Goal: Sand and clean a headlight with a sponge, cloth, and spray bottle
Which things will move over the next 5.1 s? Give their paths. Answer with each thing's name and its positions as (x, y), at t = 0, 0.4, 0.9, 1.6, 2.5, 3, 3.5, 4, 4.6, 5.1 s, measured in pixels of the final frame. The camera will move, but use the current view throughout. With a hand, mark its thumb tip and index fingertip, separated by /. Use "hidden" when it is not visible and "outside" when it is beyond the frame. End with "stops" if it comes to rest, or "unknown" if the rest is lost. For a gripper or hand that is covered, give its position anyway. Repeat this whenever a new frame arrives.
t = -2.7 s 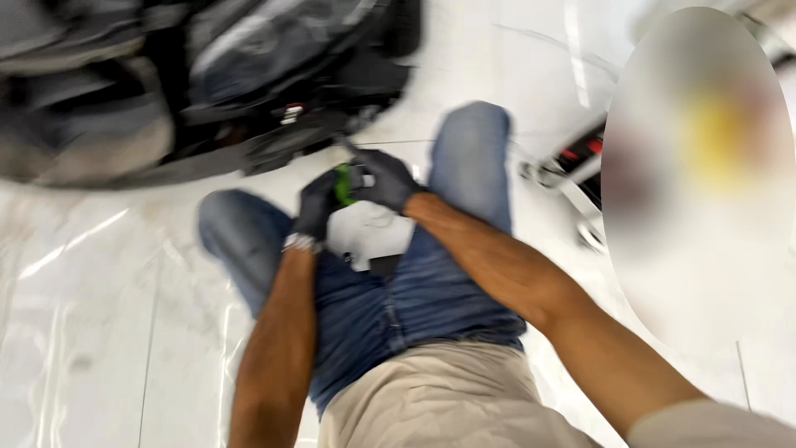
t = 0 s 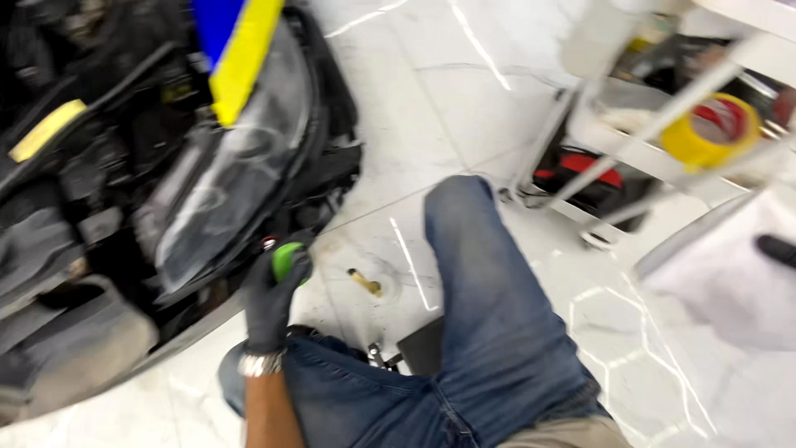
round green sanding sponge: (290, 263) (292, 284) (274, 295) (260, 304) (199, 345) (155, 382) (170, 370) (174, 368) (252, 321) (330, 333)
white cloth: hidden (425, 102) (308, 52) (315, 63) (265, 163) (206, 255) (210, 300) (282, 340) (348, 342) (358, 336)
small dark sanding piece: hidden hidden (284, 289) (269, 295) (210, 335) (166, 371) (175, 362) (177, 355) hidden hidden
left hand: (310, 258)/(290, 246) (305, 279)/(297, 267) (287, 288)/(279, 278) (272, 298)/(266, 289) (209, 343)/(191, 330) (155, 378)/(145, 366) (163, 367)/(146, 361) (161, 363)/(153, 354) (270, 306)/(253, 301) (347, 316)/(316, 308)

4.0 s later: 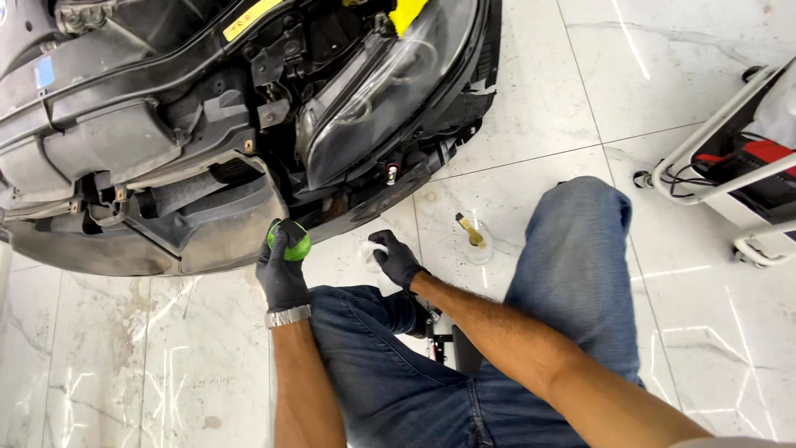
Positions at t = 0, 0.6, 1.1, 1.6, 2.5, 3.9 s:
round green sanding sponge: (290, 241) (355, 222) (420, 253) (434, 254) (450, 258) (454, 258)
white cloth: (372, 253) (424, 278) (434, 275) (457, 272) hidden (498, 219)
small dark sanding piece: (294, 231) hidden hidden (442, 244) (456, 250) (464, 251)
left hand: (282, 232)/(276, 225) (373, 213)/(358, 206) (440, 240)/(410, 229) (453, 241)/(425, 230) (464, 247)/(437, 236) (464, 247)/(439, 233)
right hand: (373, 249)/(367, 235) (415, 259)/(415, 251) (426, 251)/(426, 245) (447, 249)/(446, 241) (451, 259)/(455, 254) (500, 195)/(503, 182)

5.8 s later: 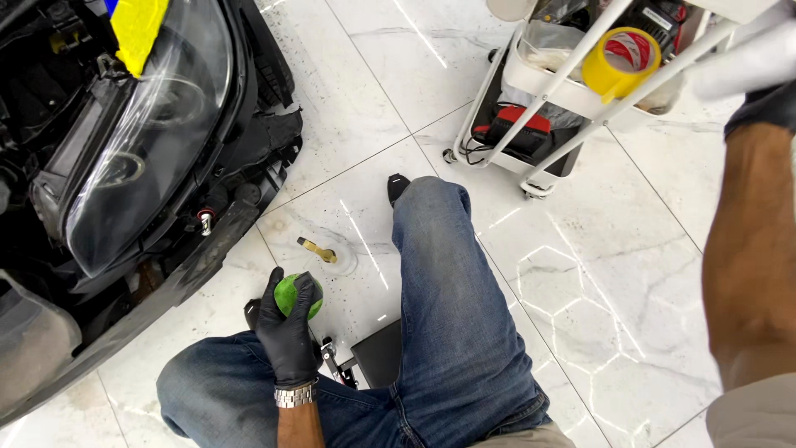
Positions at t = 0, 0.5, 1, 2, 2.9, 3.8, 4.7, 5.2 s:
round green sanding sponge: (297, 296) (301, 293) (301, 298) (293, 292) (284, 304) (286, 304) (300, 303) (297, 315)
left hand: (311, 281)/(272, 271) (315, 278)/(281, 269) (314, 280)/(286, 272) (307, 279)/(282, 270) (295, 289)/(273, 282) (298, 291)/(273, 283) (314, 285)/(283, 285) (311, 298)/(281, 299)

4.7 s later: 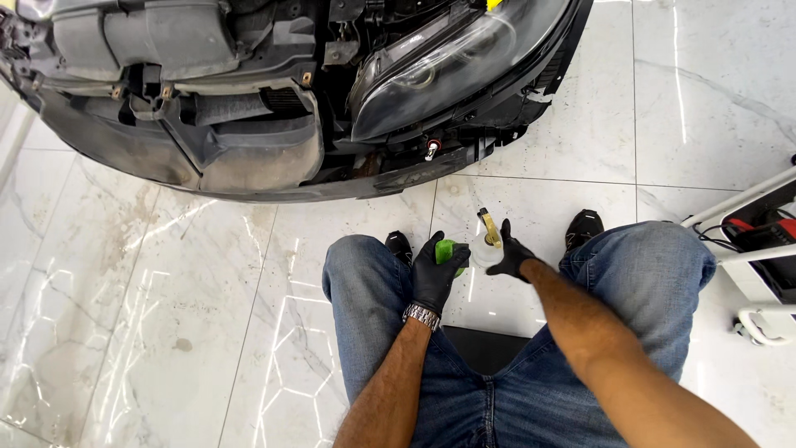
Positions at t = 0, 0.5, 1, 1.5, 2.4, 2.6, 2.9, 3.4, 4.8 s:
round green sanding sponge: (449, 256) (435, 265) (431, 269) (429, 260) (424, 260) (426, 258) (426, 260) (427, 262) (409, 198)
white spray bottle with gold trigger head: (489, 244) (492, 234) (499, 229) (464, 210) (504, 203) (518, 183) (549, 160) (554, 138) (501, 208)
small dark sanding piece: (461, 254) (448, 263) (443, 267) (441, 257) (435, 257) (436, 254) (436, 256) (439, 258) (420, 194)
left hand: (472, 251)/(444, 235) (457, 260)/(431, 244) (454, 264)/(429, 247) (450, 253)/(425, 243) (443, 251)/(419, 240) (442, 250)/(418, 240) (444, 250)/(420, 240) (444, 253)/(423, 241) (424, 193)/(408, 178)
right hand: (486, 276)/(505, 221) (471, 231)/(485, 230) (479, 212)/(501, 201) (441, 173)/(444, 155) (473, 118)/(481, 130) (493, 101)/(493, 124) (559, 50)/(548, 83) (593, 26)/(566, 53) (482, 187)/(496, 177)

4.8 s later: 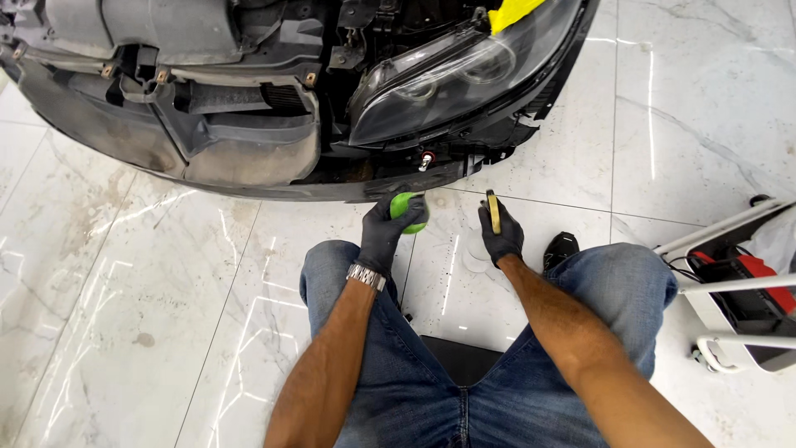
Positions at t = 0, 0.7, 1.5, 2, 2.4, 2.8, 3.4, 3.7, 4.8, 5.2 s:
round green sanding sponge: (407, 212) (434, 200) (518, 155) (494, 72) (524, 56) (537, 61) (515, 58) (520, 50) (557, 38) (567, 23)
white spray bottle with gold trigger head: (495, 229) (500, 271) stops
small dark sanding piece: (418, 208) (428, 186) (411, 177) (393, 178) (396, 178) (414, 168) (415, 156) (412, 156) (426, 148) (424, 147)
left hand: (422, 208)/(407, 191) (422, 179)/(419, 178) (400, 162)/(416, 181) (381, 164)/(401, 179) (380, 161)/(404, 177) (403, 151)/(414, 168) (405, 141)/(412, 146) (400, 140)/(411, 149) (414, 130)/(427, 141) (413, 130)/(429, 143)
right hand: (478, 206)/(491, 197) (494, 287)/(534, 250) (509, 156)/(513, 150) (466, 82)/(513, 62) (503, 57)/(503, 67) (523, 70)/(544, 56) (469, 81)/(526, 49) (473, 80)/(521, 47) (500, 63)/(550, 36) (506, 51)/(554, 17)

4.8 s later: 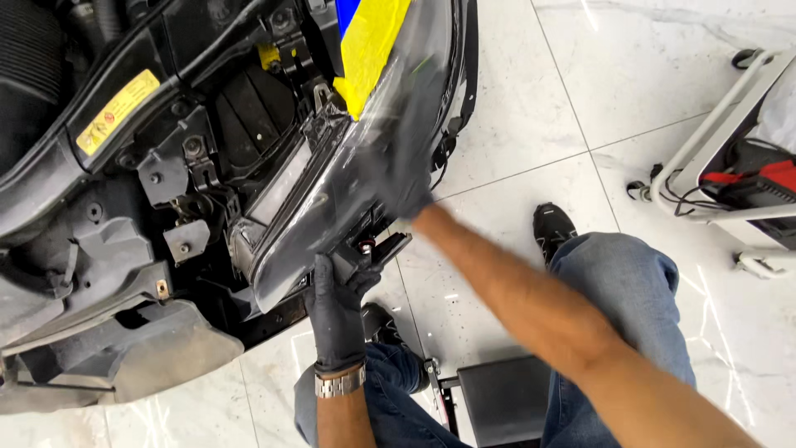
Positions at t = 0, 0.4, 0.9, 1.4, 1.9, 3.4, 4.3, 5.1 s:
round green sanding sponge: (424, 77) (426, 55) (429, 32) (432, 9) outside (431, 15) (356, 162) (387, 154)
small dark sanding piece: (345, 263) (342, 267) (346, 263) (349, 263) (343, 265) (339, 275) (332, 280) (310, 291)
left hand: (318, 259)/(343, 247) (316, 263)/(345, 251) (317, 261)/(352, 250) (319, 260)/(354, 249) (318, 261)/(341, 248) (307, 272)/(339, 252) (302, 280)/(328, 257) (279, 292)/(317, 269)
right hand: (369, 151)/(414, 72) (368, 130)/(405, 52) (385, 97)/(406, 69) (389, 72)/(410, 27) (394, 30)/outside (389, 87)/(410, 15) (327, 224)/(351, 133) (358, 191)/(407, 128)

